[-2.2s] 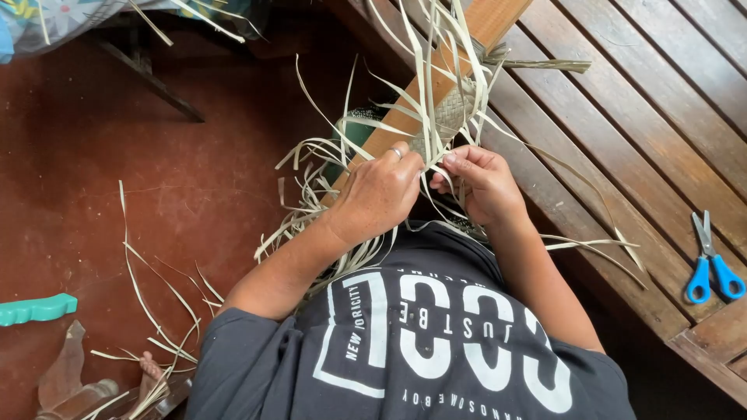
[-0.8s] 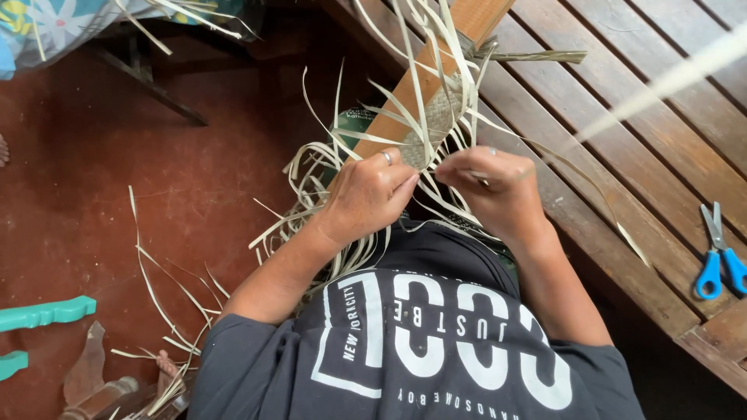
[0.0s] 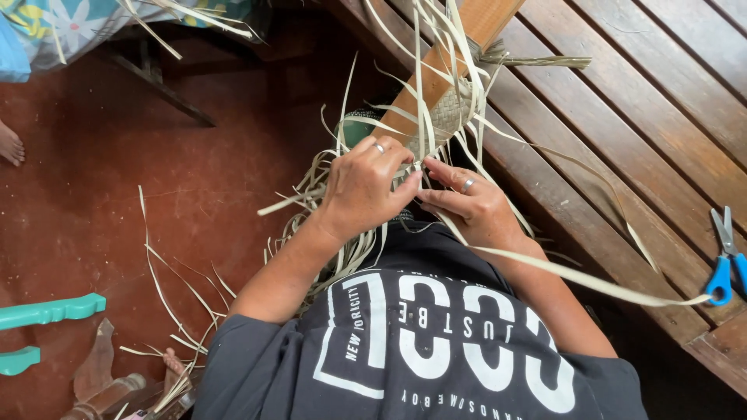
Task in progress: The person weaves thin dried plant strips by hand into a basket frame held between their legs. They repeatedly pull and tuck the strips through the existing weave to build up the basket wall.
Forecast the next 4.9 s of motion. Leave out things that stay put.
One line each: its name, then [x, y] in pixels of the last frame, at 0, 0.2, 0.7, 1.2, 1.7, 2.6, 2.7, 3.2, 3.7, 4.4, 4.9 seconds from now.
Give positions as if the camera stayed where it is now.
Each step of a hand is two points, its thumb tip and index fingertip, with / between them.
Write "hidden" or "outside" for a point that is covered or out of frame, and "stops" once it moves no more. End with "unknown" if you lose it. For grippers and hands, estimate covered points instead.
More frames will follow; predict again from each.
woven band of dried plant strips: [420, 154] [422, 153] [426, 153] [424, 151] [425, 147] [431, 146] [433, 145] [433, 143] [430, 145] [433, 145] [444, 141]
left hand: [416, 170]/[408, 163] [418, 165]/[414, 169] [424, 166]/[415, 180] [419, 162]/[417, 158] [415, 162]/[426, 140] [433, 165]/[430, 168] [434, 164]/[431, 165] [433, 159]/[433, 156] [430, 153]/[423, 154] [434, 159]/[430, 167] [435, 151]/[442, 152]
right hand: [422, 195]/[418, 192] [439, 199]/[437, 196] [439, 172]/[441, 171] [423, 147]/[441, 149] [432, 226]/[444, 226] [475, 145]/[472, 143] [503, 129]/[515, 106] [463, 159]/[476, 154] [473, 167]/[481, 155] [464, 162]/[465, 158] [487, 219]/[492, 218]

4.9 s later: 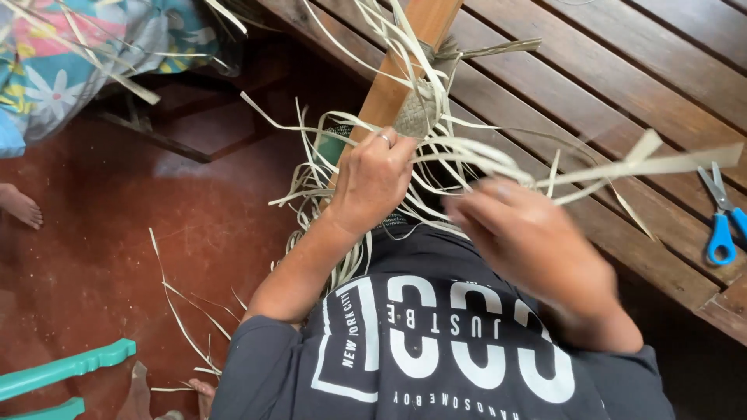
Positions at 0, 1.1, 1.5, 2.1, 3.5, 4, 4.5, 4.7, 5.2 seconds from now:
woven band of dried plant strips: [400, 145] [382, 158] [377, 162] [383, 162] [384, 160] [388, 158] [381, 163] [382, 162] [378, 167]
left hand: [399, 155]/[405, 155] [364, 176]/[362, 179] [273, 173]/[285, 155] [345, 156]/[351, 159] [418, 193]/[423, 191] [392, 143]/[390, 140] [303, 122]/[319, 98] [377, 160]/[372, 167] [282, 146]/[277, 143]
right hand: [451, 215]/[456, 213] [393, 170]/[379, 120] [401, 160]/[395, 100] [393, 123]/[400, 126] [408, 158]/[403, 150] [401, 160]/[407, 152] [398, 164]/[393, 158] [393, 163]/[396, 157] [391, 168]/[390, 162]

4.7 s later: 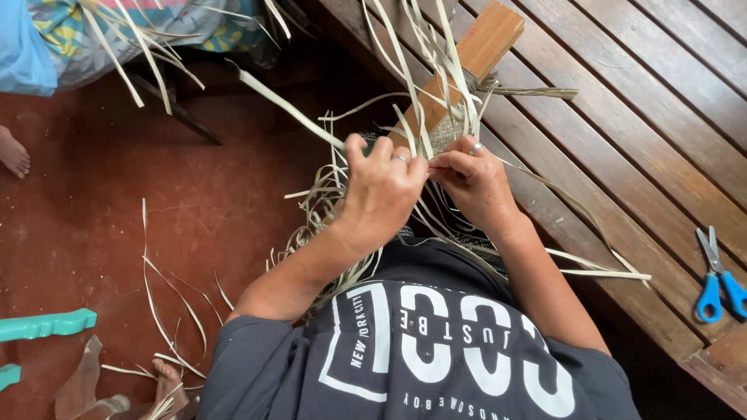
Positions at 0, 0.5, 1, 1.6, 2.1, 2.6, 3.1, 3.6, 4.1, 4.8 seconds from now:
woven band of dried plant strips: [420, 168] [413, 172] [399, 178] [399, 180] [411, 176] [421, 171] stops
left hand: [417, 165]/[413, 171] [325, 136]/[322, 132] [331, 145]/[330, 136] [314, 122]/[319, 115] [400, 165]/[391, 155] [414, 181]/[405, 188] [421, 186]/[421, 191] [425, 192]/[420, 193] [427, 197]/[415, 187] [431, 189]/[422, 199]
right hand: [428, 172]/[432, 167] [426, 176]/[427, 170] [421, 174]/[426, 169] [425, 185]/[434, 180] [408, 183]/[408, 179] [448, 173]/[448, 166] [447, 182]/[457, 189] [452, 203]/[457, 208] [421, 215]/[425, 216] [442, 173]/[452, 178]

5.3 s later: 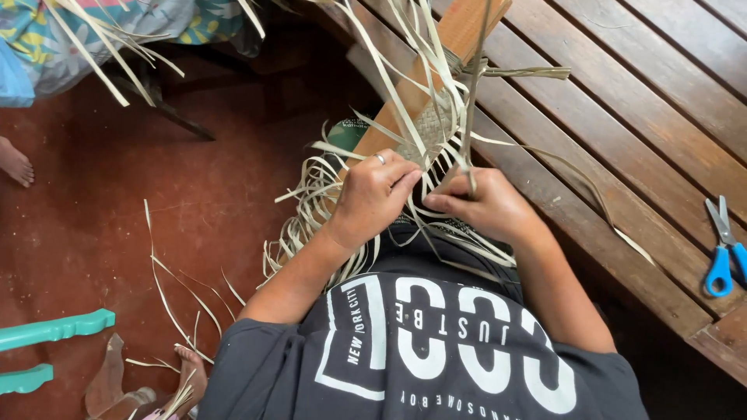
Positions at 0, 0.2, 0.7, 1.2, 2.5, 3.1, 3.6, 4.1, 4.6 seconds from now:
woven band of dried plant strips: [411, 159] [410, 156] [411, 156] [410, 158] [416, 165] [417, 163] [413, 164] [405, 167] [397, 175]
left hand: [419, 170]/[420, 172] [423, 172]/[417, 174] [423, 171]/[417, 180] [424, 167]/[422, 167] [426, 162]/[421, 172] [422, 130]/[423, 121] [409, 179]/[416, 170] [377, 174]/[379, 176] [309, 166]/[319, 153]
right hand: [423, 205]/[437, 209] [448, 187]/[453, 190] [439, 170]/[443, 173] [431, 148]/[443, 155] [498, 161]/[496, 140] [426, 201]/[433, 200] [430, 173]/[428, 154] [425, 178]/[419, 123] [422, 181]/[416, 130]

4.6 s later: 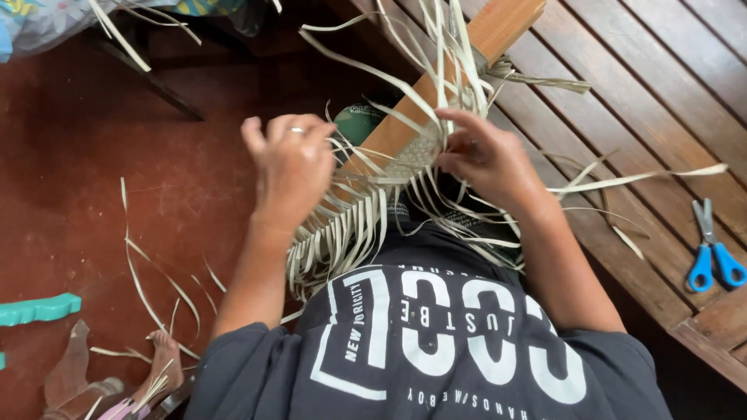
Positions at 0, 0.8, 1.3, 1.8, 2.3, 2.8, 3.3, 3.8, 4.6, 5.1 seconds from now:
left hand: [322, 146]/[333, 133] [474, 217]/[491, 207] [459, 189]/[463, 179] [431, 157]/[420, 174] [424, 170]/[429, 179] [336, 129]/[338, 124] [432, 169]/[416, 171] [402, 162]/[407, 171] [424, 184]/[411, 193] [415, 178]/[406, 192]
right hand: [439, 166]/[437, 114] [451, 133]/[469, 137] [424, 174]/[420, 164] [448, 157]/[447, 156] [450, 160]/[446, 161] [438, 164]/[443, 163] [443, 154]/[444, 153] [446, 148]/[456, 158] [456, 179]/[453, 172] [446, 186]/[452, 174]

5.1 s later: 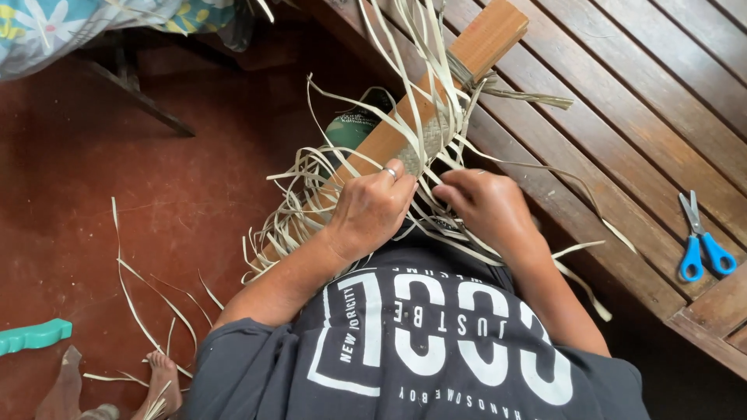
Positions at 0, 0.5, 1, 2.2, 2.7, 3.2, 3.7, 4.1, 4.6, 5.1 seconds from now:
left hand: [408, 183]/[399, 198] [413, 181]/[404, 193] [400, 166]/[399, 173] [416, 168]/[418, 161] [422, 165]/[421, 161] [420, 164]/[416, 164] [429, 168]/[420, 171] [423, 162]/[425, 163] [425, 161]/[426, 160] [432, 158]/[421, 160]
right hand: [438, 190]/[443, 178] [443, 208]/[444, 198] [425, 213]/[424, 205] [450, 156]/[457, 144] [435, 196]/[434, 188] [425, 187]/[423, 175] [483, 175]/[496, 165] [444, 161]/[456, 162] [452, 179]/[465, 190] [431, 184]/[432, 176]

